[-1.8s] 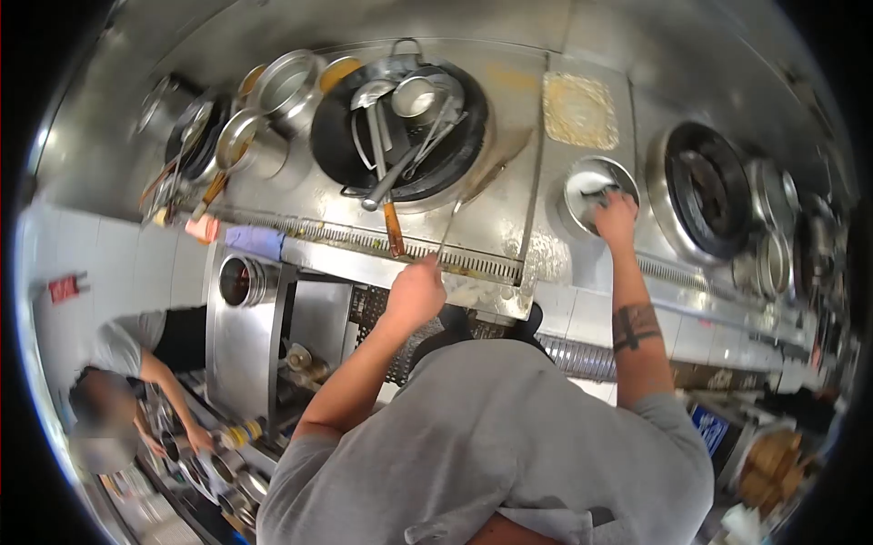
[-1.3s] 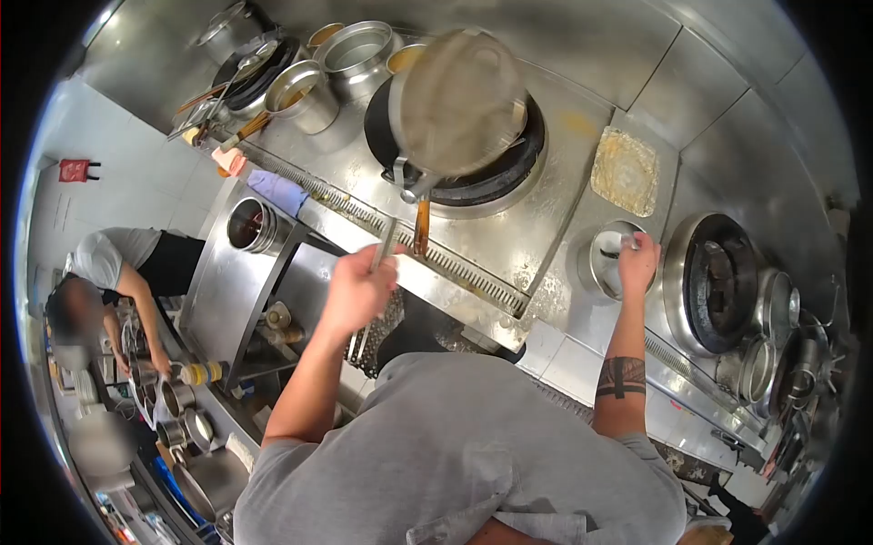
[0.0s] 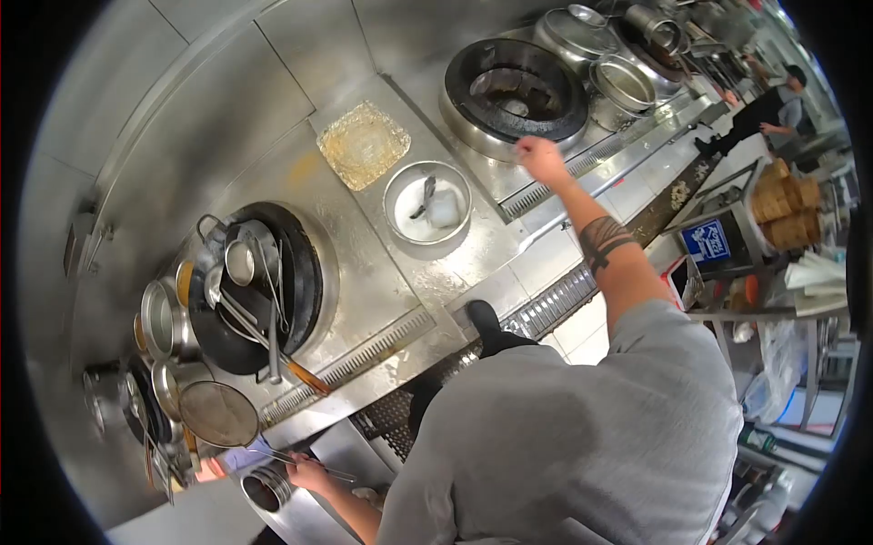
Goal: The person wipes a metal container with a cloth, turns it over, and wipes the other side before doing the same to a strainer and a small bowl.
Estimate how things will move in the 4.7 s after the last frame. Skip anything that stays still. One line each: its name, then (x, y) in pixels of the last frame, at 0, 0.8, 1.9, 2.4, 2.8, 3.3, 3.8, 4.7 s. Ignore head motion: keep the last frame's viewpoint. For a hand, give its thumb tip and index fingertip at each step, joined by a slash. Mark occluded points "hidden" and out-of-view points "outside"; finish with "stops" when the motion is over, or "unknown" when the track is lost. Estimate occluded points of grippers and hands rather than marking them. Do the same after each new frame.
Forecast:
long-handled mesh strainer: (220, 414) (262, 309) (375, 219) (375, 252) (372, 279) (338, 238) (335, 198) (328, 202)
small steel bowl: (587, 16) (587, 16) (577, 33) outside outside (374, 88) (345, 59) (275, 140)
left hand: (290, 449)/(298, 450) (414, 387)/(398, 380) (497, 283)/(502, 294) (436, 336)/(439, 341) (371, 365)/(350, 335) (284, 241)/(292, 228) (301, 168)/(299, 185) (273, 167)/(273, 171)
right hand: (521, 149)/(520, 146) (622, 67)/(620, 73) (583, 42)/(587, 38) outside outside (388, 85)/(388, 85) (358, 53)/(358, 56) (284, 102)/(285, 98)

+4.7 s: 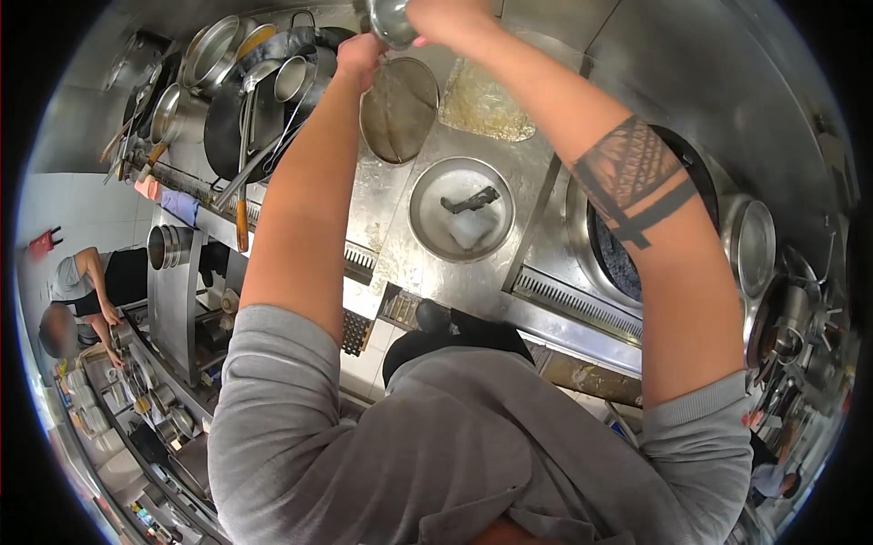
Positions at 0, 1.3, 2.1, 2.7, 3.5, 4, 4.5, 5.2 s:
long-handled mesh strainer: (398, 110) (332, 203) (361, 156) (349, 129) (444, 104) (420, 120) (363, 80) (347, 89)
small steel bowl: (391, 19) (352, 261) (341, 232) stops
soapy pale cleaning cloth: (471, 228) (471, 228) (465, 212) (461, 202) (396, 73) (395, 60) (330, 111) (410, 85)
left hand: (383, 34)/(384, 36) (307, 197)/(327, 173) (344, 194)/(348, 201) (321, 202)/(334, 194) (392, 179)/(383, 187) (373, 199)/(370, 206) (343, 172)/(338, 185) (330, 175)/(349, 171)
right hand: outside (359, 291)/(368, 285) (462, 218)/(477, 194) (447, 223)/(455, 204) (392, 71)/(420, 18) (397, 63)/(434, 21) (338, 117)/(330, 91) (419, 89)/(419, 71)

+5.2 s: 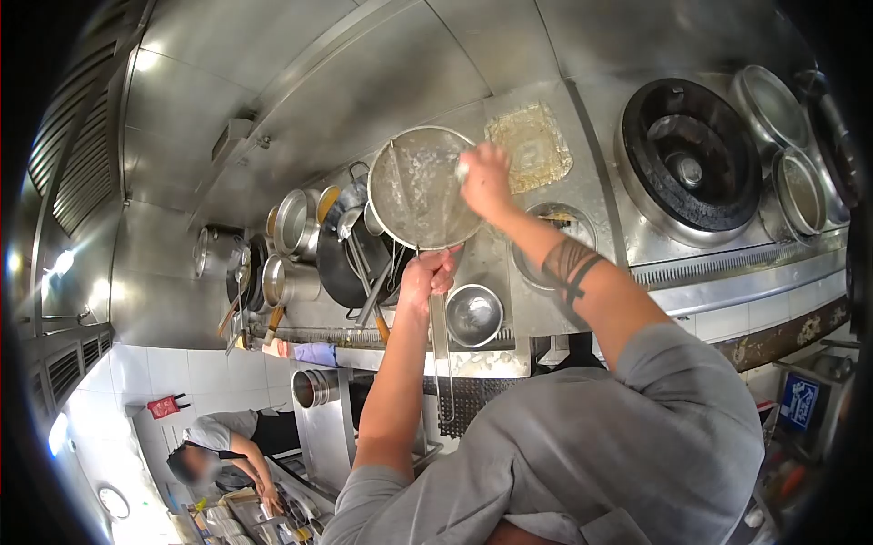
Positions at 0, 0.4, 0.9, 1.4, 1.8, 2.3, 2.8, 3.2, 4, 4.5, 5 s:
long-handled mesh strainer: (427, 188) (440, 190) (447, 194) (396, 222) (365, 228) (383, 210) (366, 262) (352, 254) (327, 243) (288, 235) (295, 291)
soapy pale cleaning cloth: (465, 169) (431, 153) (421, 175) (440, 213) (546, 240) (368, 257) (345, 200) (366, 183) (274, 186) (360, 136) (227, 254)
left hand: (445, 250)/(457, 243) (469, 264)/(478, 258) (454, 265)/(451, 260) (393, 254)/(409, 245) (395, 264)/(389, 244) (413, 262)/(397, 231) (382, 310)/(379, 279) (365, 305)/(354, 266) (324, 263)/(312, 235) (296, 297)/(280, 254) (288, 301)/(280, 278)
right hand: (472, 168)/(465, 156) (439, 150)/(435, 132) (416, 168)/(426, 151) (418, 194)/(421, 187) (538, 254)/(548, 223) (366, 274)/(352, 238) (340, 201)/(340, 186) (357, 180)/(365, 164) (272, 200)/(266, 177) (325, 127)/(342, 127) (227, 253)/(209, 241)

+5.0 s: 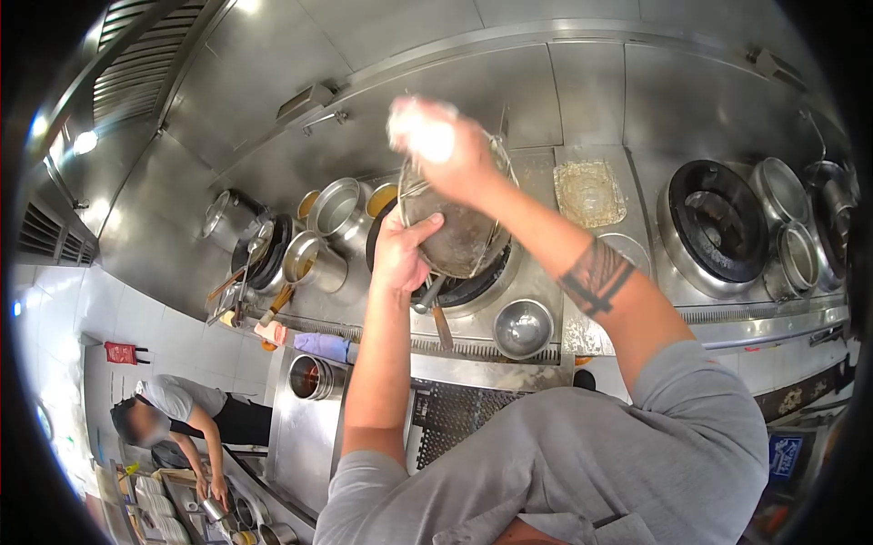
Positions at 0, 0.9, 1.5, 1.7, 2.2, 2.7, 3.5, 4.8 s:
long-handled mesh strainer: (458, 207) (481, 228) (472, 230) (468, 226) (470, 225) (478, 236) (474, 243) (460, 241)
soapy pale cleaning cloth: (420, 132) (476, 149) (476, 159) (458, 149) (484, 141) (420, 215) (465, 151) (486, 185)
left hand: (444, 215)/(445, 190) (470, 244)/(473, 206) (456, 243)/(462, 212) (455, 239)/(460, 212) (457, 257)/(462, 228) (458, 233)/(455, 217) (468, 247)/(461, 239) (412, 242)/(422, 227)
right hand: (411, 135)/(402, 111) (467, 162)/(457, 150) (460, 176)/(456, 161) (445, 172)/(438, 158) (450, 135)/(466, 147) (390, 234)/(422, 217) (426, 143)/(454, 161) (464, 193)/(467, 179)

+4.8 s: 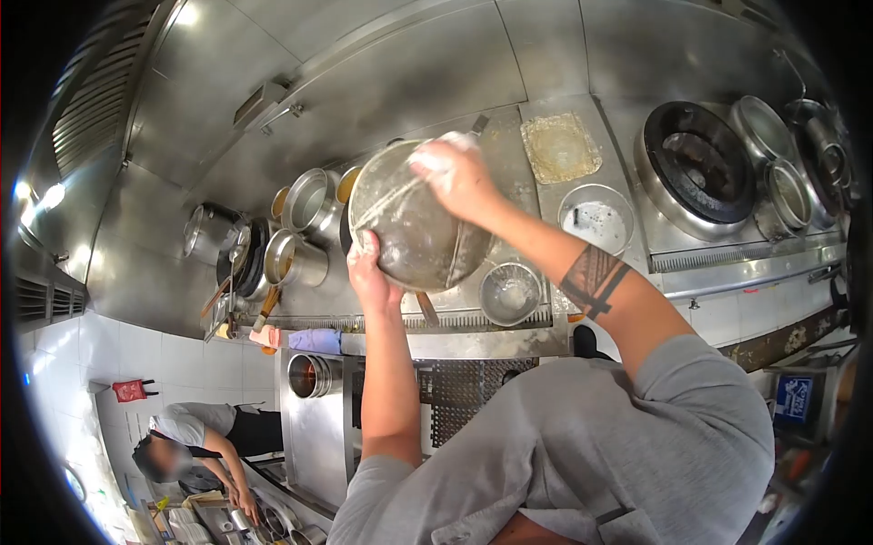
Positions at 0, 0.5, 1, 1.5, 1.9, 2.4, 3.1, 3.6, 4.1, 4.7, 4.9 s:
long-handled mesh strainer: (420, 217) (466, 202) (457, 207) (442, 217) (468, 218) (451, 241) (457, 249) (468, 219) (462, 231) (466, 218) (445, 225)
soapy pale cleaning cloth: (439, 154) (518, 132) (507, 136) (590, 220) (522, 127) (503, 122) (516, 101) (408, 221) (425, 248) (411, 233) (470, 213)
left hand: (370, 226)/(379, 209) (445, 265)/(470, 236) (416, 242)/(414, 218) (413, 258)/(404, 230) (445, 268)/(439, 236) (430, 297)/(421, 262) (437, 305)/(433, 273) (454, 276)/(448, 244) (443, 280)/(431, 245) (452, 265)/(440, 227) (435, 276)/(413, 235)
right hand: (417, 166)/(419, 151) (507, 105)/(485, 119) (490, 140)/(491, 127) (595, 229)/(593, 210) (507, 113)/(517, 109) (493, 100)/(495, 99) (502, 79)/(503, 82) (400, 235)/(379, 192) (441, 242)/(406, 236) (419, 235)/(404, 214) (473, 226)/(453, 210)

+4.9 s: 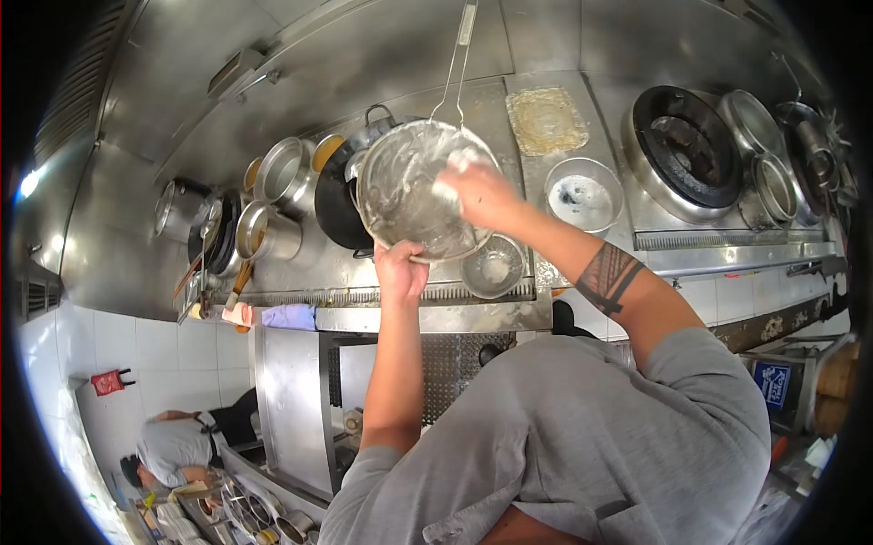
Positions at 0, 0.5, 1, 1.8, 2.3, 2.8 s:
long-handled mesh strainer: (428, 191) (441, 212) (416, 205) (507, 70) (622, 104) (590, 110)
soapy pale cleaning cloth: (457, 177) (475, 177) (492, 183) (611, 156) (631, 174) (638, 160)
left hand: (419, 243)/(396, 200) (422, 227)/(403, 199) (380, 226)/(371, 199) (481, 55)/(485, 32) (550, 231)/(551, 216) (497, 307)/(492, 296)
right hand: (460, 191)/(439, 174) (468, 189)/(461, 175) (496, 194)/(480, 172) (619, 152)/(611, 140) (638, 176)/(636, 169) (638, 157)/(641, 148)

